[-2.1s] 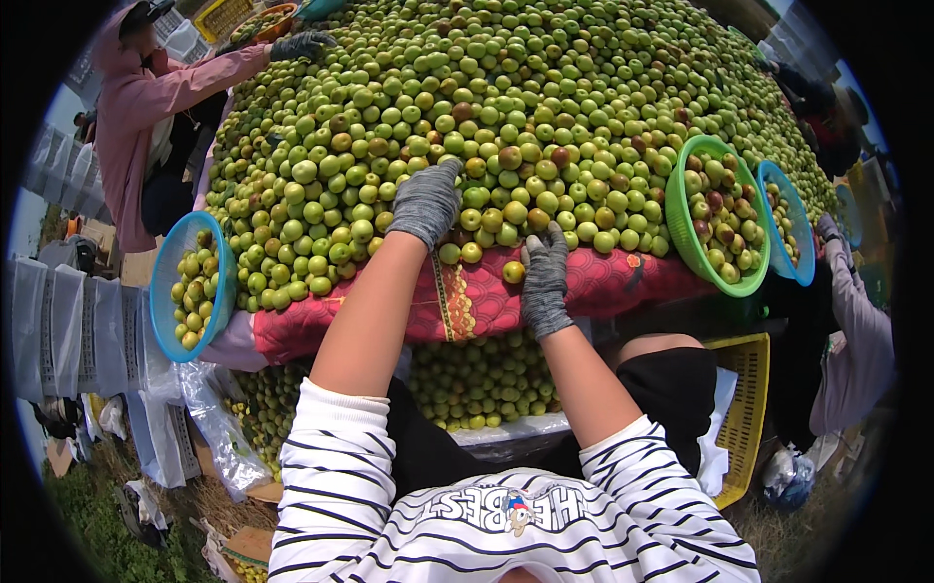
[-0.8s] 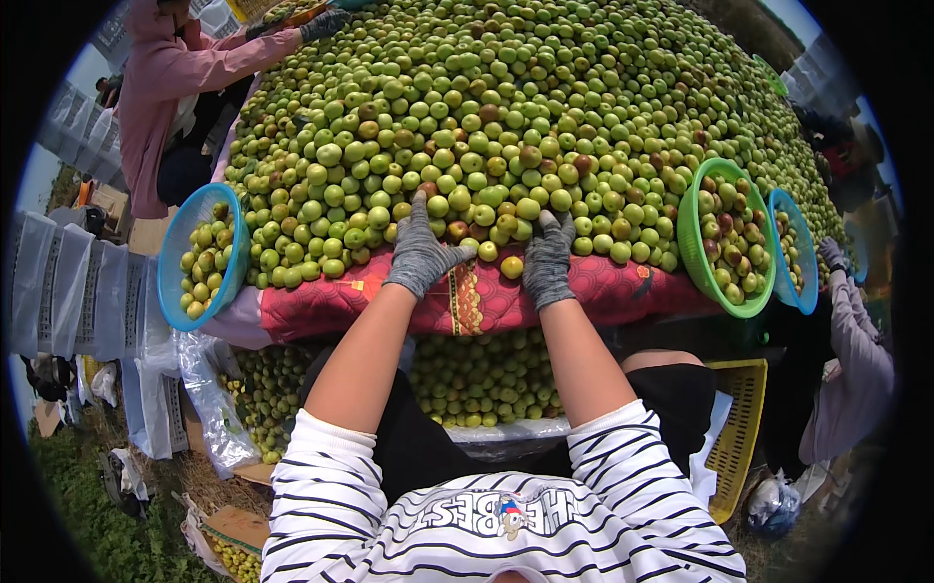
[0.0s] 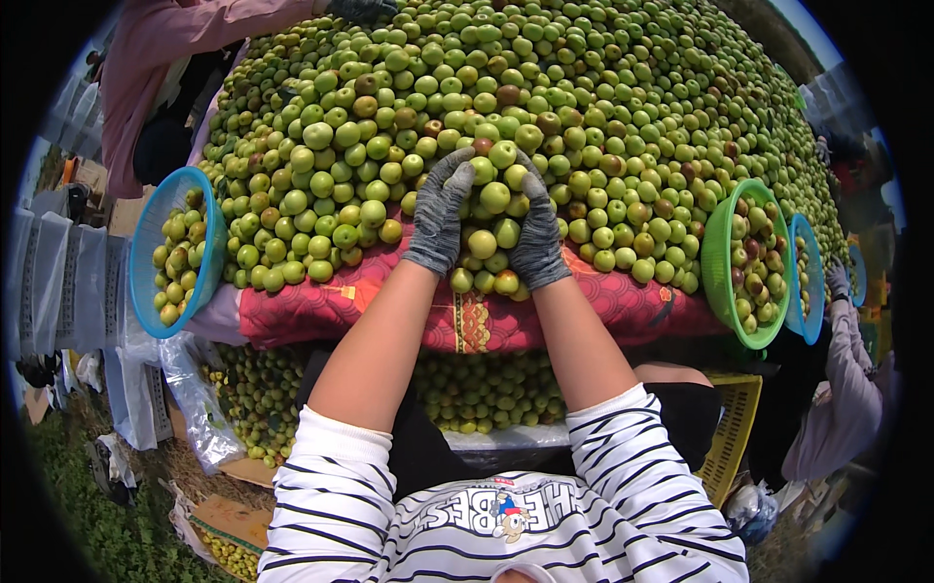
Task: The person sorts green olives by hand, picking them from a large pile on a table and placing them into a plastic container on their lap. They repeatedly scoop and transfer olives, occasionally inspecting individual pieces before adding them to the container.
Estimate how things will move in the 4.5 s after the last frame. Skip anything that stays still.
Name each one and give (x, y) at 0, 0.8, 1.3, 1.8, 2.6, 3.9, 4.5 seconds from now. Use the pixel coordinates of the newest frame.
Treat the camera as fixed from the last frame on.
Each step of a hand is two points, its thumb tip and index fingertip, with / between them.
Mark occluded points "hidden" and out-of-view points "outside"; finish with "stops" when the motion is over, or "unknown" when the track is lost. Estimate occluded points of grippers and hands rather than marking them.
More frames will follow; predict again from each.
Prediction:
handful of green olives: (492, 197) (475, 324) (503, 386) hidden hidden hidden hidden
left hand: (471, 168)/(476, 151) (466, 312)/(471, 284) (499, 361)/(498, 356) (506, 299)/(519, 268) (522, 392)/(516, 338) (425, 415)/(414, 373) (418, 415)/(423, 395)
right hand: (528, 176)/(509, 153) (494, 321)/(498, 284) (524, 362)/(517, 351) (600, 394)/(594, 373) (619, 363)/(617, 344) unknown

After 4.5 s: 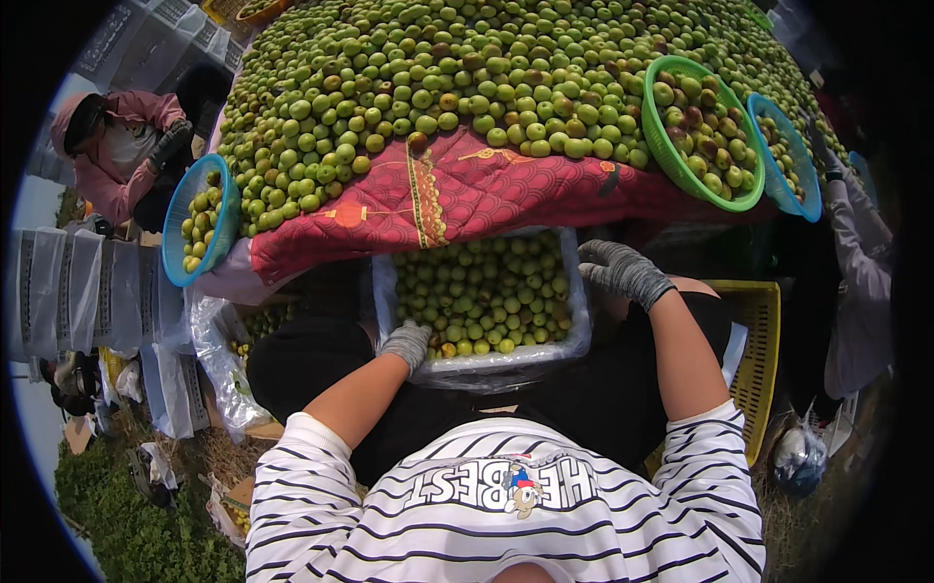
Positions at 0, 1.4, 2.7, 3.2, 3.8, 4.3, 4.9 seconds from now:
armful of green olives: hidden (502, 30) (459, 109) (434, 163) (453, 181) hidden hidden
armful of green olives: hidden hidden hidden hidden (471, 11) (470, 37) (442, 90)
left hand: (420, 349)/(425, 332) outside (425, 34)/(436, 36) (377, 25)/(392, 38) outside outside (446, 16)/(445, 19)
right hand: (581, 267)/(582, 248) outside (475, 8)/(463, 13) (397, 45)/(392, 46) outside outside/(483, 0) (451, 28)/(457, 24)

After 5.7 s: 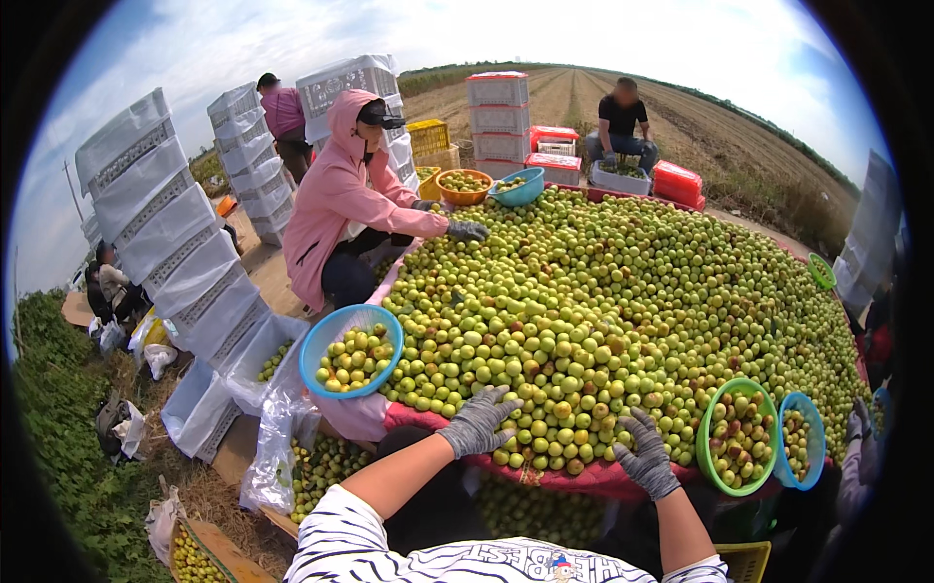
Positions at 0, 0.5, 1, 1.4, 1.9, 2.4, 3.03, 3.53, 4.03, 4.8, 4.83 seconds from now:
handful of red-tinged olives: hidden hidden hidden hidden hidden hidden (491, 393) (500, 381) (475, 362) (478, 370) (480, 371)
left hand: (512, 432)/(519, 400) (510, 441)/(519, 411) (552, 440)/(559, 417) (552, 410)/(558, 400) (531, 450)/(537, 439) (509, 496)/(509, 466) (495, 383)/(498, 378) (507, 360)/(509, 362) (464, 334)/(475, 340) (472, 344)/(483, 354) (475, 346)/(485, 353)
right hand: (614, 450)/(621, 420) (601, 479)/(610, 448) (549, 497)/(555, 484) (557, 478)/(559, 471) (598, 417)/(609, 406) (518, 491)/(522, 471) (591, 391)/(599, 377) (527, 371)/(522, 355) (529, 364)/(530, 345) (556, 371)/(555, 358) (554, 372)/(556, 362)

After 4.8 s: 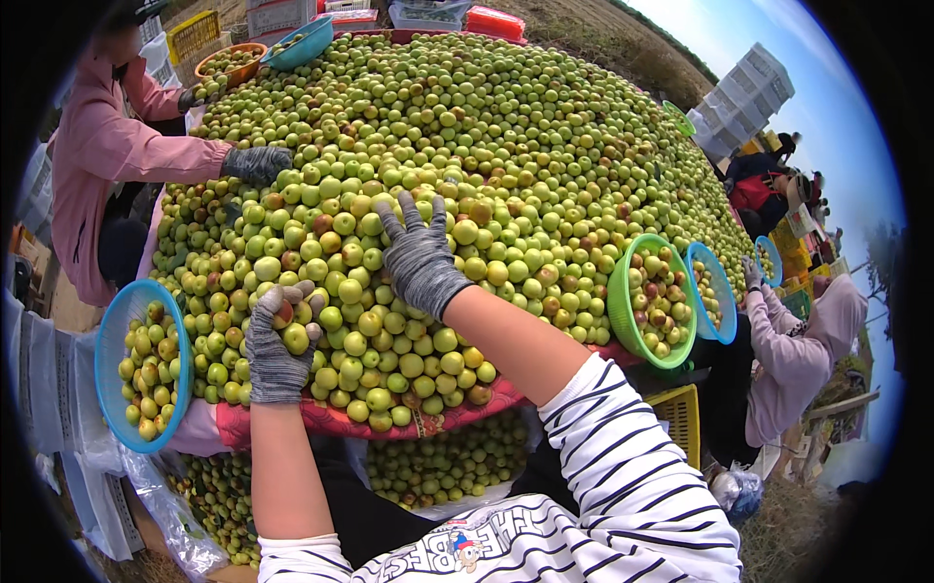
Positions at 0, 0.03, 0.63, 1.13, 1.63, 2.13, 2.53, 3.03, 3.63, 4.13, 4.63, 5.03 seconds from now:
handful of red-tinged olives: (293, 324) (296, 324) (272, 311) (224, 317) (236, 317) (160, 360) (164, 383) hidden hidden hidden hidden hidden
handful of green olives: hidden hidden hidden hidden hidden hidden hidden (452, 376) (443, 373) (457, 396) (451, 462) hidden
left hand: (268, 287)/(289, 294) (273, 289)/(292, 291) (248, 295)/(260, 258) (193, 299)/(198, 280) (202, 307)/(221, 266) (129, 366)/(138, 333) (157, 368)/(165, 346) (456, 425)/(411, 367) (462, 409)/(421, 350) (478, 440)/(441, 375) (436, 482)/(424, 436) (368, 422)/(358, 392)
right hand: (402, 272)/(394, 252) (400, 275)/(397, 258) (319, 247)/(290, 217) (306, 254)/(298, 238) (279, 274)/(263, 243) (349, 323)/(325, 303) (499, 408)/(492, 375) (459, 403)/(481, 343) (465, 343)/(446, 334) (479, 367)/(448, 368) (481, 424)/(477, 420) (424, 501)/(401, 467)

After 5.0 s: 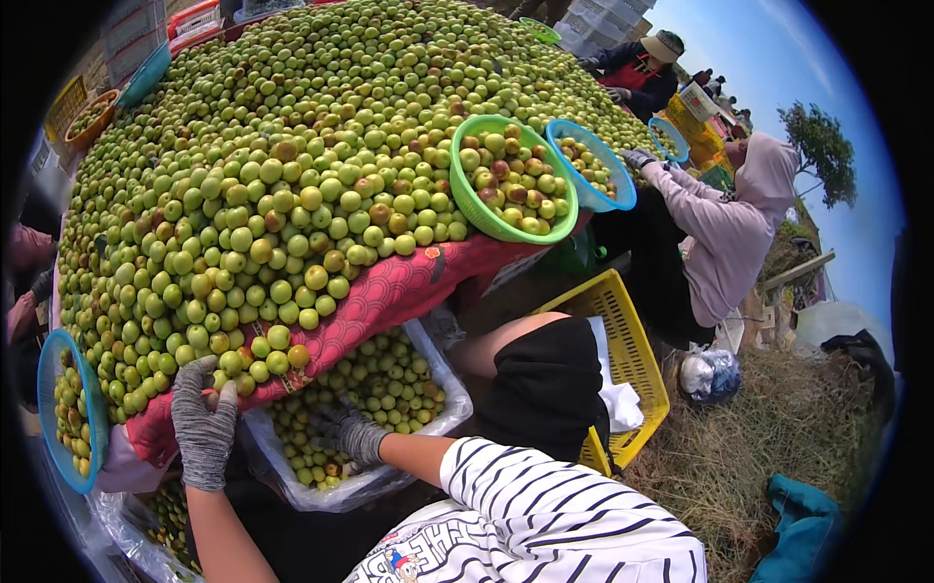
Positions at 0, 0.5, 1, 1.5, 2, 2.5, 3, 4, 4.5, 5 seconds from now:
handful of green olives: (260, 361) (260, 361) (255, 366) (263, 371) (267, 337) (283, 362) (319, 441) hidden hidden hidden
handful of green olives: hidden hidden hidden hidden hidden hidden (258, 354) (248, 333) (261, 348) (393, 405)
left hand: (230, 388)/(210, 359) (248, 400)/(197, 334) (255, 410)/(203, 343) (269, 408)/(219, 346) (292, 376)/(237, 323) (310, 397)/(272, 339) (320, 464)/(298, 418) (267, 367)/(214, 307) (286, 379)/(233, 312) (376, 422)/(365, 381)
right hand: (353, 470)/(318, 440) (397, 417)/(375, 387) (284, 374)/(281, 321) (288, 392)/(282, 333) (292, 361)/(279, 298) (299, 382)/(270, 332) (318, 442)/(308, 415) (246, 350)/(240, 295) (242, 327)/(243, 311) (394, 378)/(390, 381)

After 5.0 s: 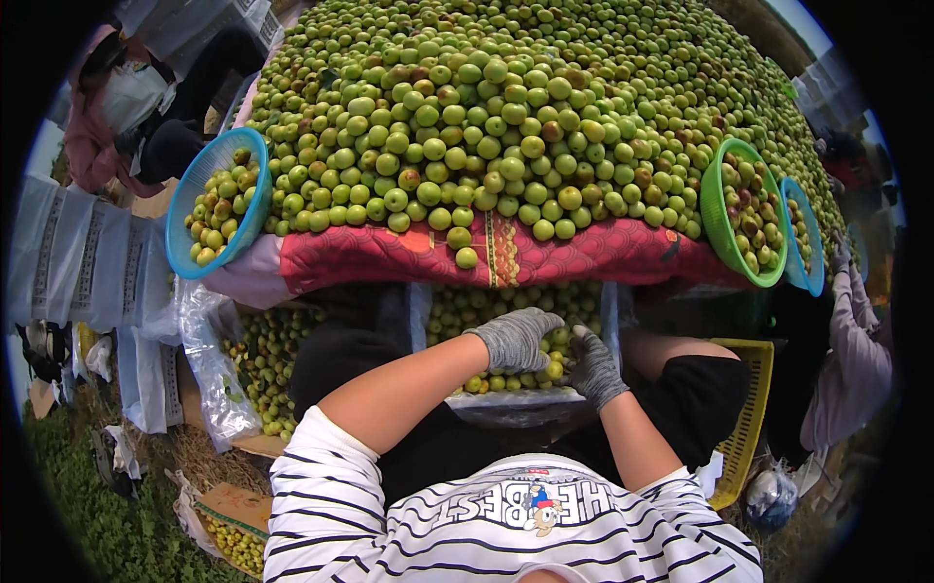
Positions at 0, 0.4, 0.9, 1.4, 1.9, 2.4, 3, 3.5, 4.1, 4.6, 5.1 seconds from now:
few small yellow-green olives: hidden hidden hidden (456, 176) (449, 182) (377, 160) (387, 165) (439, 175) (211, 332) hidden hidden
left hand: (544, 355)/(553, 314) (443, 200)/(433, 179) (444, 199)/(438, 188) (476, 189)/(461, 152) (456, 193)/(444, 169) (391, 154)/(380, 139) (385, 142)/(381, 133) (439, 137)/(445, 146) (222, 313)/(181, 296) (468, 181)/(466, 172) (470, 192)/(501, 190)
right hand: (573, 327)/(564, 328) (535, 256)/(539, 235) (470, 158)/(468, 147) (469, 177)/(488, 157) (502, 108)/(514, 87) (453, 115)/(442, 103) (442, 121)/(456, 112) (437, 166)/(442, 135) (567, 98)/(581, 83) (536, 81)/(561, 78) (499, 188)/(508, 161)

